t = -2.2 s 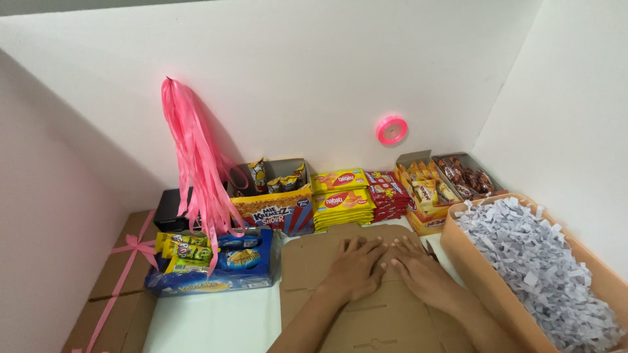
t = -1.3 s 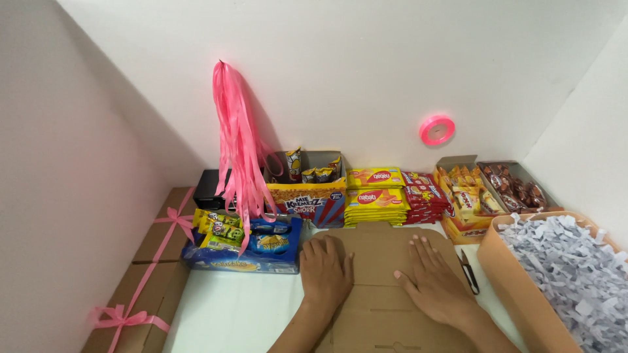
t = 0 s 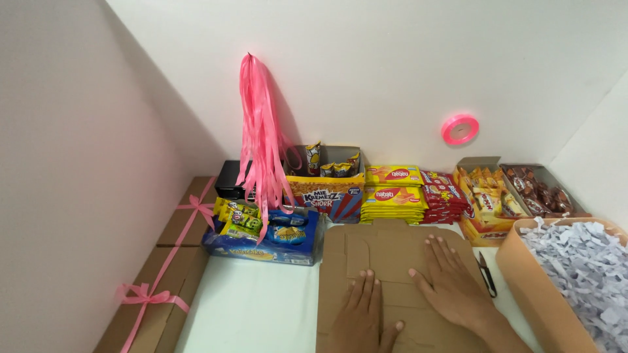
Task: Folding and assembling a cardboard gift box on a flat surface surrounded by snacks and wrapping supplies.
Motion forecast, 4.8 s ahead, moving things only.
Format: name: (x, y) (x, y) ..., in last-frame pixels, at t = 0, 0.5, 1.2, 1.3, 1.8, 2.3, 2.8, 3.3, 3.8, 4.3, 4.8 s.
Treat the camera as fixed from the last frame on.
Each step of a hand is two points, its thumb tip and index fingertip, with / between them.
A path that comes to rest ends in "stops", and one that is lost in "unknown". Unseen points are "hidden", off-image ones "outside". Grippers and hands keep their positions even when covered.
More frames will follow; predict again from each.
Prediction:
left hand: (401, 322)/(379, 281) (395, 320)/(383, 276) (400, 325)/(383, 277) (398, 321)/(386, 277) (400, 324)/(376, 281) (400, 323)/(378, 281) (399, 324)/(381, 279) (401, 323)/(377, 281) (399, 324)/(376, 280) (368, 287)/(372, 294) (383, 246)/(377, 229)
right hand: (413, 273)/(427, 241) (363, 289)/(350, 272) (348, 277)/(339, 266) (350, 283)/(340, 276) (349, 256)/(341, 244) (354, 256)/(345, 249) (359, 276)/(344, 271) (352, 256)/(343, 245) (357, 258)/(345, 250) (459, 209)/(442, 212) (422, 239)/(424, 235)

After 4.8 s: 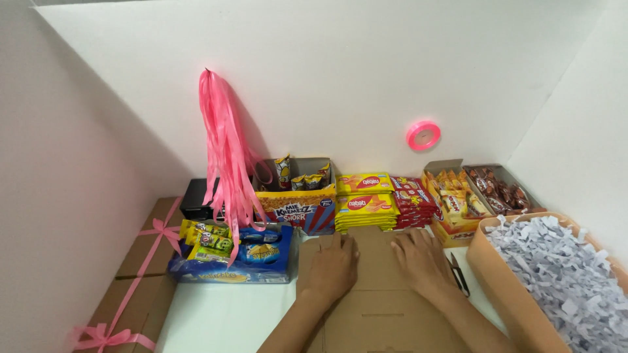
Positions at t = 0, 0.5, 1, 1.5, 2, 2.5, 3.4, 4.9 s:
left hand: (357, 255)/(351, 238) (361, 256)/(354, 238) (363, 254)/(362, 247) (349, 262)/(355, 235) (349, 265)/(352, 237) (354, 252)/(358, 250) (369, 264)/(374, 252) (332, 232)/(330, 228)
right hand: (395, 244)/(397, 239) (381, 255)/(383, 236) (380, 260)/(379, 253) (365, 267)/(365, 245) (361, 266)/(359, 237) (388, 241)/(376, 224) (399, 262)/(419, 241) (419, 241)/(423, 236)

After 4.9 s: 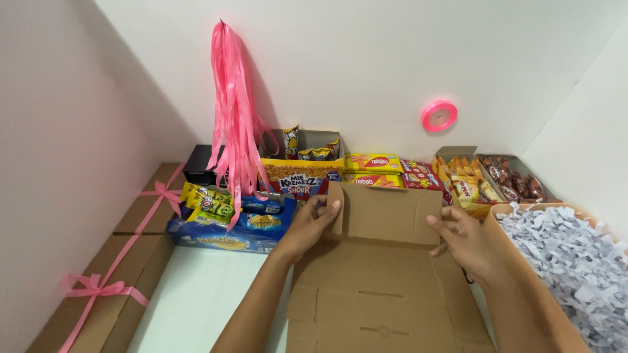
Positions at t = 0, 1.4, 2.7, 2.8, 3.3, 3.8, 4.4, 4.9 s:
left hand: (336, 202)/(334, 200) (336, 210)/(335, 199) (341, 221)/(332, 194) (340, 221)/(332, 195) (341, 221)/(330, 192) (336, 212)/(329, 199) (341, 232)/(324, 201) (322, 265)/(315, 260)
right hand: (425, 218)/(430, 215) (435, 225)/(445, 228) (444, 310)/(432, 294) (457, 309)/(433, 294) (423, 270)/(453, 285) (417, 271)/(424, 254) (416, 272)/(431, 263) (420, 277)/(416, 256)

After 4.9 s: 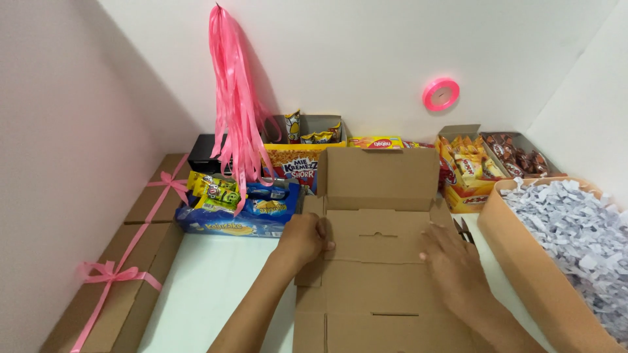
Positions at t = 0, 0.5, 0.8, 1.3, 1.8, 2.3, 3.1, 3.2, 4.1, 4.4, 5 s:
left hand: (329, 246)/(322, 242) (339, 234)/(322, 239) (335, 235)/(320, 233) (337, 236)/(322, 236) (335, 236)/(324, 232) (329, 232)/(325, 236) (335, 235)/(323, 237) (334, 235)/(323, 238) (321, 233)/(323, 236) (334, 235)/(321, 234) (333, 235)/(322, 235)
right hand: (426, 256)/(422, 235) (314, 287)/(337, 244) (365, 283)/(379, 244) (330, 279)/(357, 241) (395, 283)/(411, 243) (309, 283)/(333, 238) (338, 275)/(360, 238) (321, 280)/(338, 240) (321, 274)/(334, 237) (353, 278)/(365, 240) (324, 275)/(340, 239)

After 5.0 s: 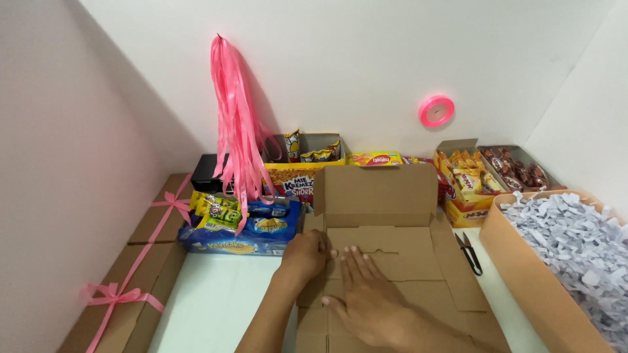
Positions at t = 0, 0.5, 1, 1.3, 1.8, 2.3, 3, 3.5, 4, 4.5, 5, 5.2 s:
left hand: (334, 253)/(322, 253) (334, 254)/(323, 253) (322, 252)/(323, 252) (333, 254)/(321, 254) (331, 252)/(321, 252) (333, 253)/(322, 253) (334, 254)/(322, 252) (334, 253)/(324, 254) (334, 254)/(321, 257) (327, 253)/(323, 255) (347, 250)/(323, 251) (349, 248)/(329, 240)
right hand: (324, 295)/(339, 257) (409, 300)/(427, 263) (323, 291)/(333, 257) (389, 300)/(409, 263) (314, 292)/(334, 255) (409, 293)/(427, 264) (387, 294)/(392, 265) (338, 294)/(347, 263) (415, 299)/(418, 268) (333, 300)/(335, 264) (425, 238)/(439, 233) (426, 244)/(446, 232)

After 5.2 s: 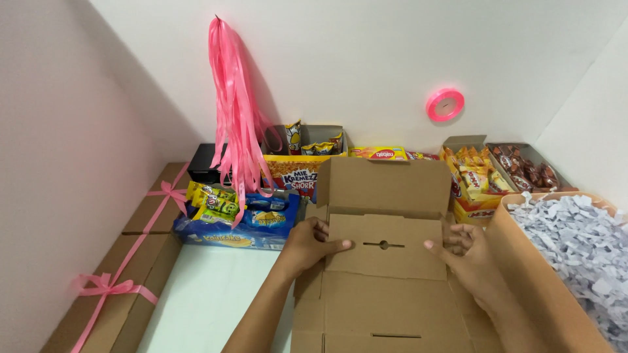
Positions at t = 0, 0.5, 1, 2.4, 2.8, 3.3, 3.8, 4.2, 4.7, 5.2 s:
flat brown cardboard box blank: (387, 268) (386, 268) (385, 269) (383, 269) (382, 268) (380, 273) (381, 276) stops
left hand: (350, 244)/(329, 235) (358, 252)/(356, 230) (356, 265)/(354, 243) (363, 290)/(361, 290) (387, 291)/(378, 289) (370, 301)/(375, 295) (373, 301)/(380, 301) (371, 306)/(373, 305) (376, 325)/(367, 315) (396, 322)/(380, 314)
right hand: (430, 242)/(450, 231) (429, 251)/(438, 233) (428, 266)/(429, 237) (435, 298)/(424, 277) (437, 298)/(423, 278) outside/(458, 296) (466, 309)/(477, 326) (455, 309)/(429, 226) (450, 303)/(440, 284) (436, 266)/(449, 227)

